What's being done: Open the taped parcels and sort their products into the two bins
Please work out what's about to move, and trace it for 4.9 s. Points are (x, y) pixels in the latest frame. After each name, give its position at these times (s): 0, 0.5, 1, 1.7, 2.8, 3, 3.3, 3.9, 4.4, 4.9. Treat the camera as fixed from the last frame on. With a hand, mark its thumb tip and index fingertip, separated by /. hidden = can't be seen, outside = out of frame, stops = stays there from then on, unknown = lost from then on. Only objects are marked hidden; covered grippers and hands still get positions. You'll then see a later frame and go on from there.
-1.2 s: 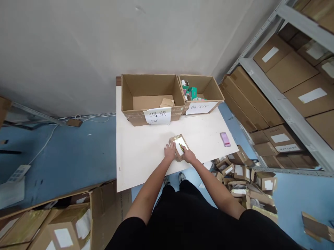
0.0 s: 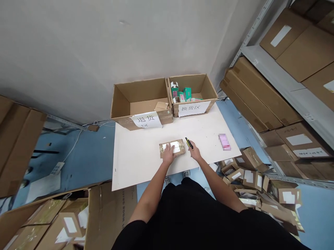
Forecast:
yellow and black utility knife: (189, 144) (187, 147) (195, 147) (183, 137) (185, 144) (186, 146) (189, 149) (187, 143) (184, 143) (184, 145)
left hand: (177, 155)/(175, 146) (177, 155)/(175, 146) (175, 151)/(172, 144) (166, 152)/(173, 145) (176, 151)/(175, 146) (176, 151)/(175, 146) (176, 151)/(175, 146) (171, 147)/(168, 139) stops
right hand: (190, 147)/(190, 141) (189, 151)/(187, 145) (193, 151)/(194, 145) (177, 142)/(184, 135) (187, 147)/(185, 141) (188, 149)/(186, 144) (190, 152)/(187, 147) (180, 146)/(187, 142) (185, 146)/(186, 140) (187, 149)/(185, 144)

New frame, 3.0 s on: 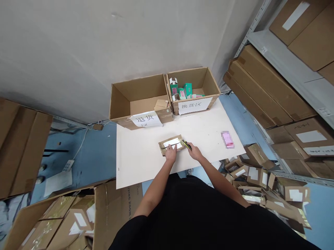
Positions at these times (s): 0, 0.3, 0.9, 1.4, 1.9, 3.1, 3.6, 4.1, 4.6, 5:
small taped cardboard parcel: (172, 144) (172, 144) (175, 145) (174, 144) (175, 144) (175, 144) (175, 145) (176, 145) (183, 148) (174, 148)
left hand: (177, 150)/(176, 145) (177, 150)/(176, 145) (172, 147)/(169, 138) (172, 147)/(168, 138) (172, 146)/(168, 138) (172, 147)/(167, 138) (173, 148)/(168, 139) (174, 149)/(169, 139) (180, 154)/(175, 146) (163, 149)/(160, 145)
right hand: (189, 149)/(187, 143) (191, 152)/(188, 146) (181, 145)/(189, 140) (186, 145)/(186, 139) (187, 149)/(186, 143) (187, 150)/(186, 145) (183, 153)/(183, 144) (188, 153)/(185, 147) (185, 148)/(193, 143) (182, 142)/(182, 145)

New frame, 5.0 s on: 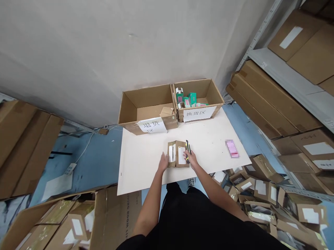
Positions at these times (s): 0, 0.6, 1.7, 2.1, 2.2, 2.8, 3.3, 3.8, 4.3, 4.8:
small taped cardboard parcel: (178, 154) (159, 156) (154, 157) (157, 157) (158, 155) (162, 156) (162, 156) (162, 156) (163, 156) (163, 154)
yellow and black utility knife: (188, 149) (168, 153) (152, 158) (164, 167) (167, 164) (173, 159) (172, 161) (176, 162) (173, 144) (177, 153)
left hand: (167, 155)/(164, 150) (153, 164)/(152, 157) (155, 165)/(150, 152) (156, 163)/(151, 152) (158, 161)/(152, 152) (163, 164)/(165, 155) (163, 164)/(165, 155) (162, 162)/(164, 153) (156, 165)/(157, 160) (160, 163)/(165, 154)
right hand: (187, 149)/(186, 151) (168, 152)/(169, 154) (156, 162)/(155, 157) (170, 171)/(166, 165) (172, 169)/(170, 161) (175, 163)/(176, 156) (175, 166)/(175, 157) (177, 166)/(180, 158) (167, 148)/(177, 142) (170, 158)/(181, 150)

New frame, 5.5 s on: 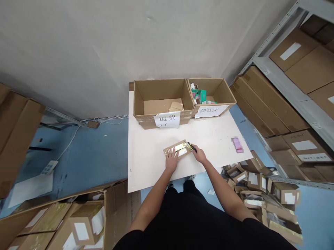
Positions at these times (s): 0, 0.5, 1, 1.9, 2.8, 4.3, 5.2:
small taped cardboard parcel: (177, 151) (176, 150) (176, 150) (180, 150) (183, 152) (187, 153) hidden
yellow and black utility knife: (193, 148) (191, 147) (192, 150) (207, 144) (206, 148) stops
left hand: (178, 159)/(179, 151) (178, 159)/(179, 151) (178, 158)/(179, 151) (178, 151)/(173, 144) (174, 153)/(171, 150) (182, 169)/(188, 169) unknown
right hand: (193, 151)/(191, 145) (193, 150)/(191, 145) (195, 153)/(192, 147) (204, 145)/(207, 143) (185, 154)/(189, 140) (180, 159)/(186, 146) (184, 157)/(181, 146)

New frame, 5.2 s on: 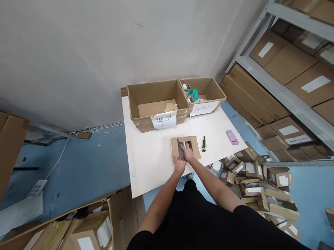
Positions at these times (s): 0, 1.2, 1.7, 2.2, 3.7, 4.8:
translucent white protective wrap: (183, 149) (178, 145) (180, 145) (178, 146) (186, 144) (186, 144)
flat pink product box: hidden (181, 144) (181, 145) (181, 144) (174, 150) (188, 125)
right hand: (185, 154)/(181, 144) (180, 152)/(181, 147) (183, 152)/(183, 147) (183, 152)/(181, 149) (180, 150)/(179, 146) (208, 130)/(202, 123)

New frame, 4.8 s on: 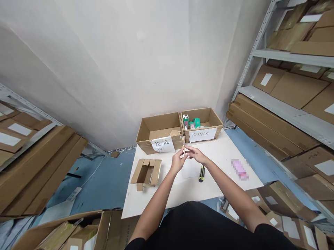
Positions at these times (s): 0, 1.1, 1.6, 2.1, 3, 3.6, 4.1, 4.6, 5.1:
small taped cardboard parcel: (146, 173) (146, 173) (146, 173) (146, 173) (153, 172) (182, 180) outside (309, 239) hidden
translucent white protective wrap: (190, 170) (190, 170) (190, 170) (182, 173) (150, 171) (183, 177) outside hidden hidden
flat pink product box: (184, 150) (177, 139) (168, 137) (168, 137) (168, 137) hidden hidden hidden hidden
left hand: (188, 155)/(185, 147) (168, 140)/(168, 135) (161, 140)/(161, 137) unknown
right hand: (187, 155)/(183, 148) (178, 138)/(179, 133) (182, 136)/(183, 133) (189, 175)/(189, 169) (150, 174)/(149, 172) (186, 192)/(185, 183) outside (291, 231)/(291, 219) (142, 219)/(137, 209)

